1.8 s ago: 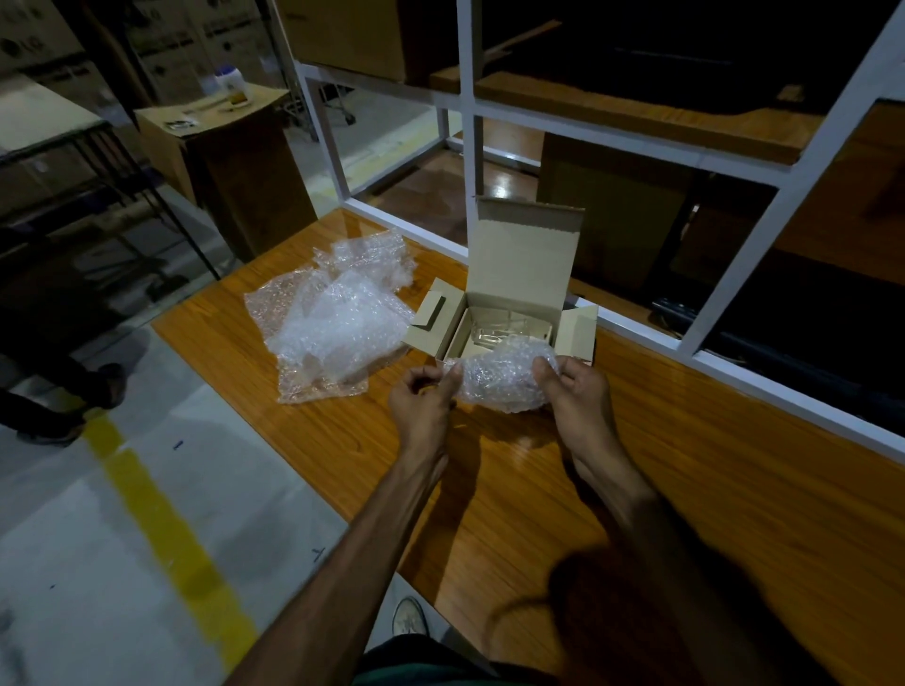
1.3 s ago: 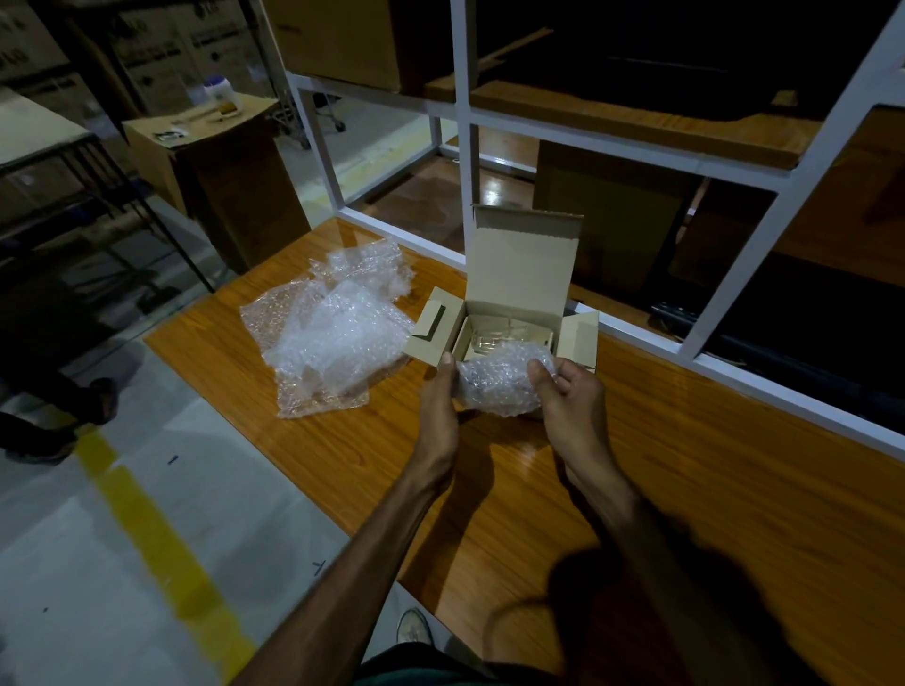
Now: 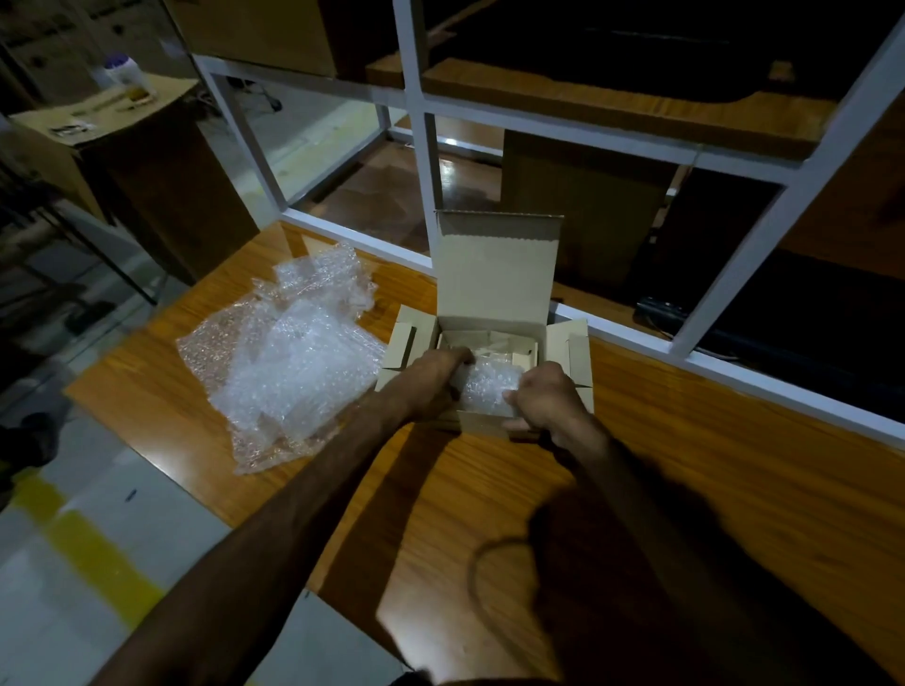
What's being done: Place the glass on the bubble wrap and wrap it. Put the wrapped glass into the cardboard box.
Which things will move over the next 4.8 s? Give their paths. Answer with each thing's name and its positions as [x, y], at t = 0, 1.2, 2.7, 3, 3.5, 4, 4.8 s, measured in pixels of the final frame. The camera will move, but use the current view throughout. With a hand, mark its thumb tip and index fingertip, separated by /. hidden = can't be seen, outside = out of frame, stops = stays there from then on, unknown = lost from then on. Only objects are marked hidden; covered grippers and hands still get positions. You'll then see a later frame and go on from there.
long bubble wrap sheet: [298, 371] [298, 371] [309, 347] [302, 386] [350, 398] [395, 434] [345, 410]
left hand: [460, 387]/[460, 362] [418, 399]/[422, 382] [252, 320]/[252, 337] [268, 333]/[251, 375] [272, 373]/[256, 377] [323, 427]/[314, 408] [277, 377]/[284, 367]
right hand: [500, 395]/[506, 393] [491, 400]/[484, 389] [294, 352]/[335, 276] [295, 379]/[317, 319] [389, 355]/[378, 356] [419, 384]/[422, 396] [330, 456]/[317, 436]

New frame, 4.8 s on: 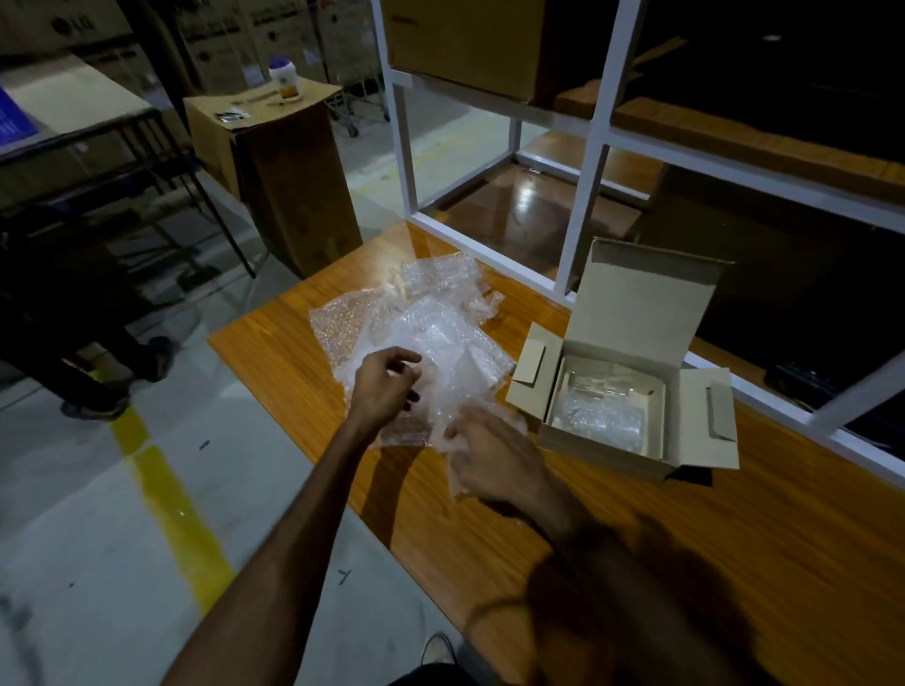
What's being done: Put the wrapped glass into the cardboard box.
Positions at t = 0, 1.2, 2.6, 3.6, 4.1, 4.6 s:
long bubble wrap sheet: [460, 410] [442, 375] [415, 321] [524, 448] [529, 494] [545, 519]
left hand: [412, 366]/[418, 358] [394, 273]/[398, 269] [364, 343]/[355, 337] [536, 510]/[521, 451] [522, 543]/[516, 523] [550, 590]/[549, 575]
right hand: [455, 452]/[443, 430] [448, 429]/[459, 372] [446, 347]/[496, 292] [590, 464]/[568, 449] [664, 564]/[702, 518] [579, 591]/[576, 575]

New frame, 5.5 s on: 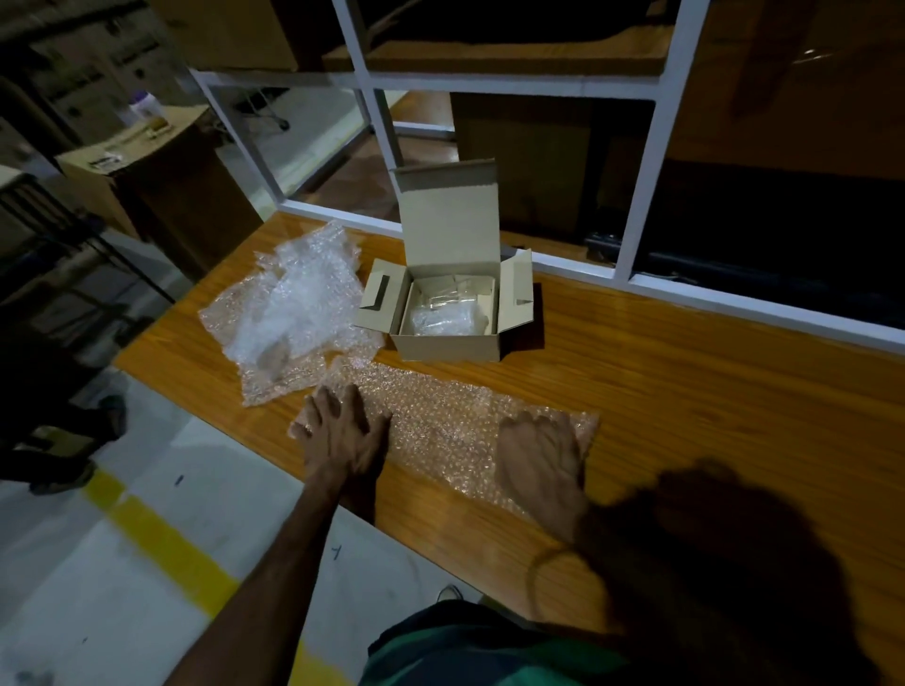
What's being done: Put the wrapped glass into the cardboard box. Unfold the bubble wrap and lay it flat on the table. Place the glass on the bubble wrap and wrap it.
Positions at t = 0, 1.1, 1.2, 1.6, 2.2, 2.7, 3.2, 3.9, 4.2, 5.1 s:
long bubble wrap sheet: [441, 426] [454, 435] [455, 435] [456, 441] [456, 441] [456, 441] [456, 441] [459, 441] [458, 440] [460, 450]
clear drinking glass: [447, 294] [447, 294] [447, 294] [447, 294] [442, 297] [436, 272] [415, 368] [370, 398] stops
left hand: [387, 407]/[353, 387] [387, 394]/[358, 367] [403, 398]/[376, 371] [427, 414]/[409, 387] [415, 415]/[408, 408] [400, 403]/[402, 404] [365, 400]/[369, 397] [336, 388]/[319, 374] [334, 388]/[322, 382] [361, 380]/[364, 372]
right hand: [504, 443]/[509, 445] [540, 453]/[566, 414] [530, 447]/[554, 401] [478, 307]/[473, 293] [461, 282]/[458, 283] [461, 265]/[456, 256] [430, 343]/[433, 344] [393, 381]/[387, 383] [390, 380]/[388, 381] [391, 380]/[393, 377]

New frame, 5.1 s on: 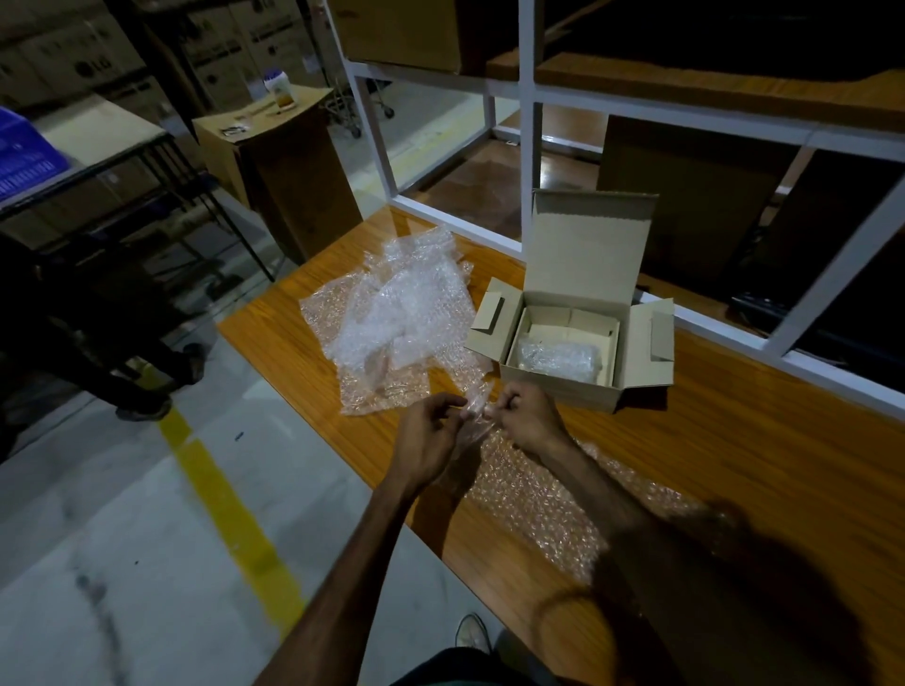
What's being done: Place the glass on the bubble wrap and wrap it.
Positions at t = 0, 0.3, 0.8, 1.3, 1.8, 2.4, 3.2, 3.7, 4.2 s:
long bubble wrap sheet: [537, 495] [538, 495] [545, 499] [552, 506] [550, 519] [547, 524] [573, 504] [577, 498] [557, 456]
clear drinking glass: [471, 431] [478, 429] [489, 425] [489, 431] [499, 429] [502, 432] [518, 437] [525, 441] [519, 423]
left hand: [463, 409]/[466, 400] [468, 424]/[470, 400] [498, 437]/[490, 435] [498, 442]/[476, 411] [493, 443]/[479, 421] [496, 441]/[479, 417] [531, 460]/[502, 434] [532, 463]/[511, 443] [523, 450]/[510, 428]
right hand: [490, 412]/[495, 412] [498, 421]/[498, 415] [528, 404]/[517, 407] [495, 438]/[477, 405] [504, 430]/[498, 401] [511, 440]/[505, 410] [521, 458]/[515, 419] [530, 464]/[518, 426] [527, 419]/[524, 405]

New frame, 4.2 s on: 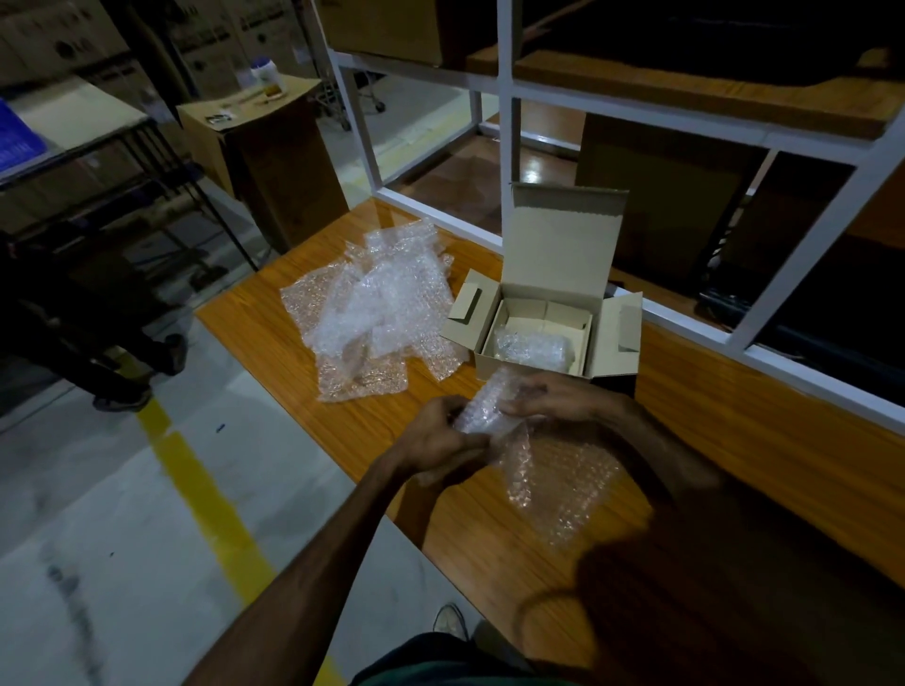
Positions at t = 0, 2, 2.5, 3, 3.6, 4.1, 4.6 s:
long bubble wrap sheet: [530, 446] hidden [488, 371] [485, 369] [483, 362] [489, 376] [475, 388]
clear drinking glass: [489, 409] hidden [488, 371] [485, 375] [483, 365] [486, 374] [474, 380]

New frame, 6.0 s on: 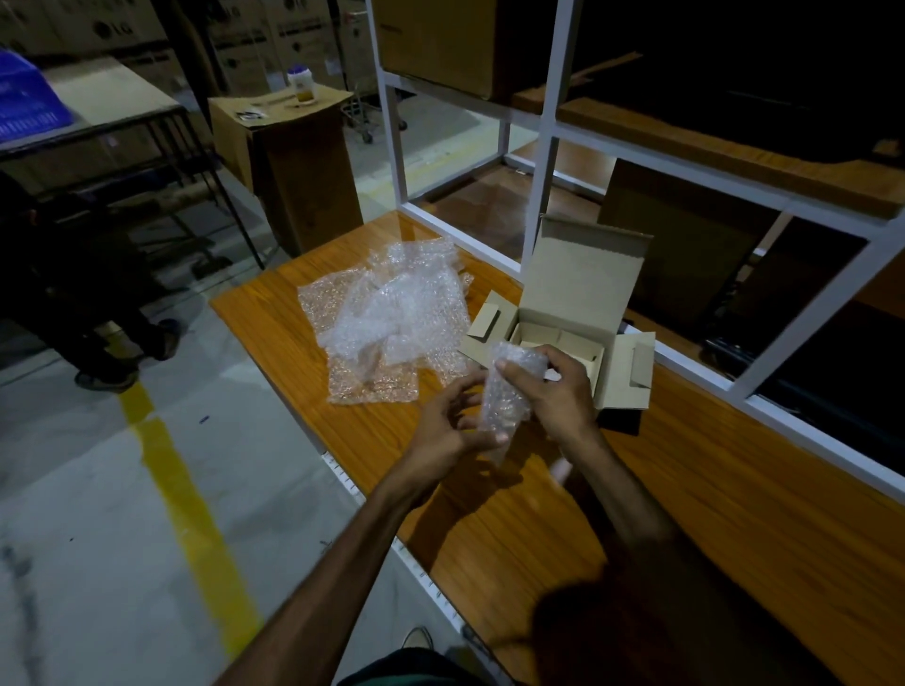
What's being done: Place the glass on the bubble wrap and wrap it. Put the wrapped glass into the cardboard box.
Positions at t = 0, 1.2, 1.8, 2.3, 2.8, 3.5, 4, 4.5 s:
long bubble wrap sheet: [509, 393] [517, 359] [539, 330] [558, 323] [560, 337] [561, 350] [554, 338] [543, 338]
clear drinking glass: [509, 389] [517, 359] [539, 330] [558, 323] [560, 337] [561, 350] [554, 338] [543, 338]
left hand: [505, 435]/[488, 373] [513, 382]/[495, 351] [539, 344]/[509, 307] [553, 337]/[541, 308] [533, 339]/[539, 320] [534, 355]/[535, 348] [520, 351]/[525, 336] [417, 426]/[428, 417]
right hand: [502, 362]/[515, 357] [536, 340]/[528, 349] [556, 320]/[560, 317] [584, 325]/[577, 326] [577, 343]/[581, 343] [574, 352]/[581, 348] [579, 360]/[585, 350] [491, 423]/[484, 415]

